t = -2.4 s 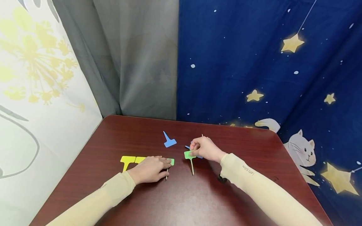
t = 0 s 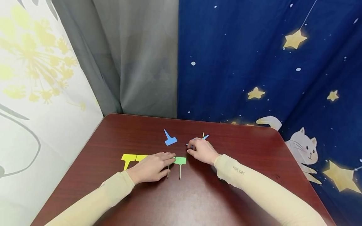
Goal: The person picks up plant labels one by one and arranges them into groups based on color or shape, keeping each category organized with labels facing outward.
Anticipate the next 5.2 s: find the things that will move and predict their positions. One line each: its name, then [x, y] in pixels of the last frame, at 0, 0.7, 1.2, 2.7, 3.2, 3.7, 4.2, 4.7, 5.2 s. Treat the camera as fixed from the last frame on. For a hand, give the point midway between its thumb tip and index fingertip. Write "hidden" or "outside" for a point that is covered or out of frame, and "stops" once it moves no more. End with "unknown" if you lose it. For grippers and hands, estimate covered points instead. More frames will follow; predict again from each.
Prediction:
green plant label: hidden [206, 144] [206, 145] [209, 144] [209, 140] [209, 138] [200, 141] [198, 149] [195, 157]
left hand: [170, 166] [175, 171] unknown
right hand: [184, 150] [203, 145] [204, 147] [206, 149] [206, 144] [206, 143] [199, 143] [196, 150] [193, 155]

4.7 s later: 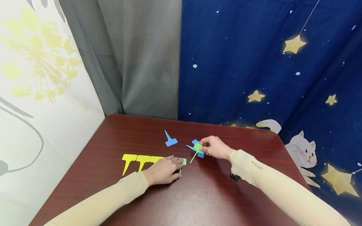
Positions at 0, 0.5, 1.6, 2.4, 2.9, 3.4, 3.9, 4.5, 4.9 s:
green plant label: [198, 150] [195, 158] [192, 164] stops
right hand: [197, 150] [193, 156] [188, 161] [192, 153] [198, 146] [193, 144] [193, 144] stops

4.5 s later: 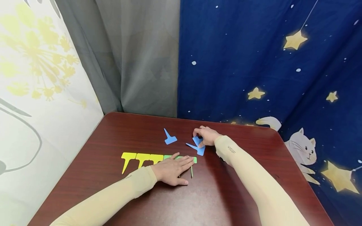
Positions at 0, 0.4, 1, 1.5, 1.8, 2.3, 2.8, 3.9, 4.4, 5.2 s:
blue plant label: [198, 141] [200, 140] [203, 141] [206, 143] [207, 149] [203, 155] [203, 161] [203, 164] stops
right hand: [193, 142] [195, 142] [199, 139] [202, 142] [204, 146] [199, 153] [200, 158] [199, 161] [199, 158] [197, 148]

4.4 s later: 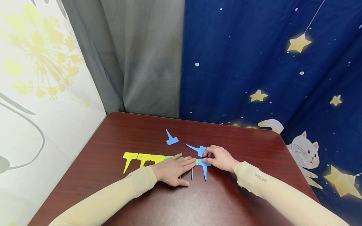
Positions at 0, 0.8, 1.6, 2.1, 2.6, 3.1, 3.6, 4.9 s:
blue plant label: [200, 150] [200, 150] [200, 150] [200, 149] [200, 149] [201, 145] [208, 141] [217, 159]
right hand: [201, 159] [198, 149] [198, 152] [198, 151] [199, 149] [201, 144] [207, 141] [215, 157]

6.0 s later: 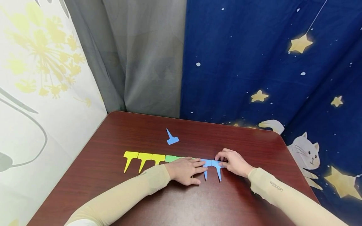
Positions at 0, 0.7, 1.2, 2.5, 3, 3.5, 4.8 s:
blue plant label: [172, 138] [172, 138] [172, 138] [172, 138] [172, 139] [174, 138] [204, 139]
left hand: [201, 177] [201, 177] [202, 175] [162, 162] unknown
right hand: [214, 163] [215, 163] [214, 160] [174, 140] [172, 140] [174, 141] [203, 137]

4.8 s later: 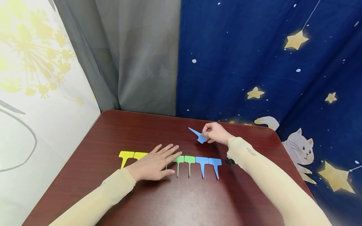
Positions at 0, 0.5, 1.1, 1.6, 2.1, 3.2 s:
blue plant label: [201, 137] [216, 142] [231, 149] [235, 158] [232, 162] [229, 165]
right hand: [199, 135] [215, 141] [224, 146] [229, 154] [226, 160] [222, 162]

